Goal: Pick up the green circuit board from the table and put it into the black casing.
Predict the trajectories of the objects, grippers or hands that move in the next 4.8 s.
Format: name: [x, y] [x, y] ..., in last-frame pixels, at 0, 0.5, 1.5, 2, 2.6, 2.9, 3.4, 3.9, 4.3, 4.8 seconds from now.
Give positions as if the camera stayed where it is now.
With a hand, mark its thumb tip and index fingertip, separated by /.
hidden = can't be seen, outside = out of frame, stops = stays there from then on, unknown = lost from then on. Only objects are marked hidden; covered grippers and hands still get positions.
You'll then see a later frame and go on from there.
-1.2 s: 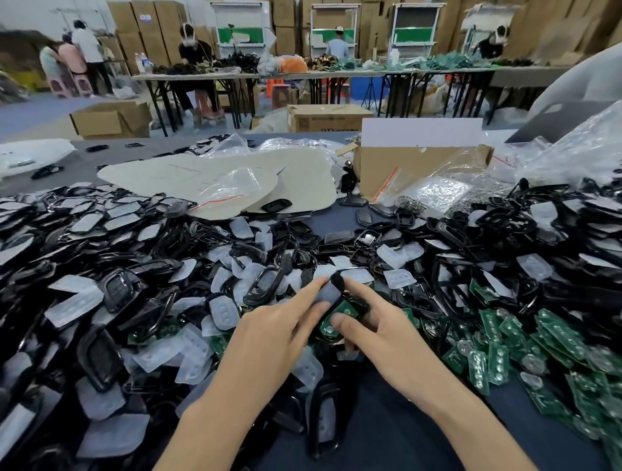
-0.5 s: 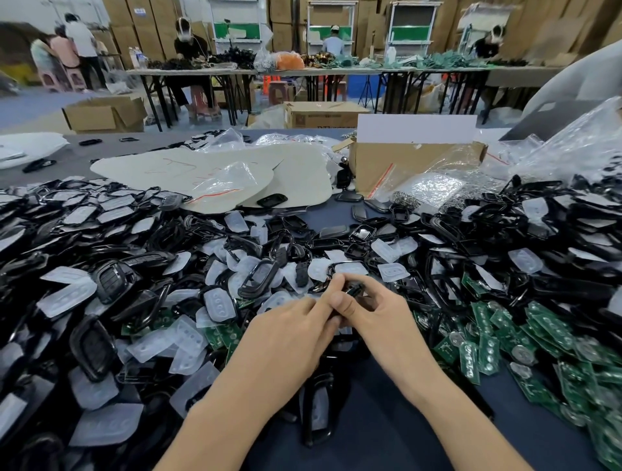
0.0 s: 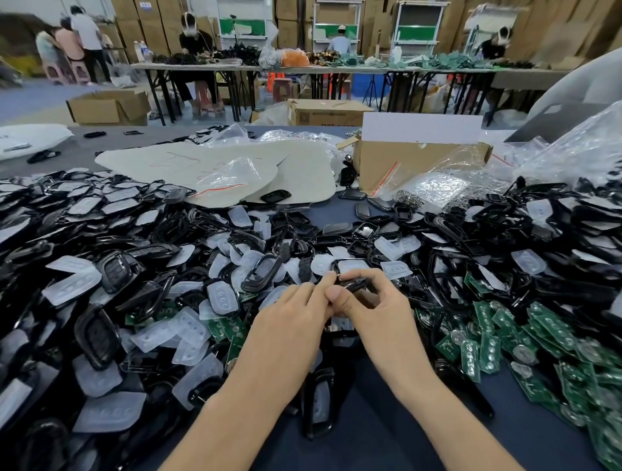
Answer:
black key fob casing with button pad: [350, 286] [346, 282] [339, 283] [338, 288] [341, 286] [335, 292] [337, 289] [347, 297] [353, 304] [342, 286]
left hand: [322, 311]/[337, 269] [337, 299]/[334, 261] [328, 279]/[340, 267] [324, 287]/[333, 281] [333, 282]/[348, 269] [320, 291]/[337, 282] [320, 288]/[338, 278] [355, 312]/[356, 288] [329, 296]/[346, 283] [313, 283]/[337, 269]
right hand: [326, 287]/[337, 278] [336, 282]/[339, 264] [346, 285]/[340, 269] [338, 291]/[337, 276] [338, 291]/[339, 275] [331, 296]/[332, 282] [340, 293]/[341, 282] [351, 277]/[341, 282] [343, 286]/[346, 293] [350, 272]/[337, 279]

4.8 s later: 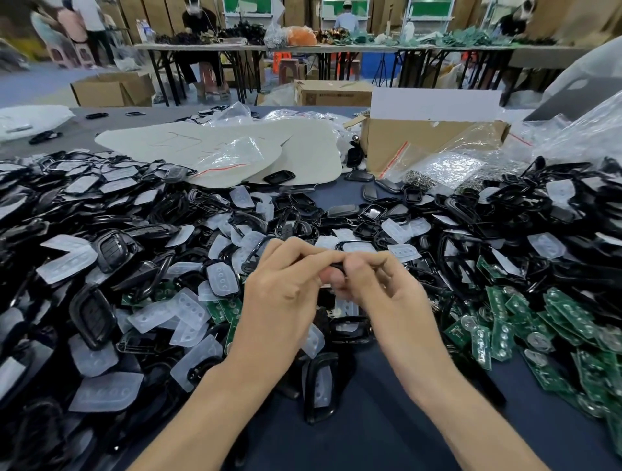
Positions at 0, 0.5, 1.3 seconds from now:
left hand: [315, 263]/[341, 249] [308, 269]/[338, 250] [324, 252]/[330, 238]
right hand: [355, 252]/[340, 259] [340, 274]/[343, 271] [345, 271]/[350, 254]

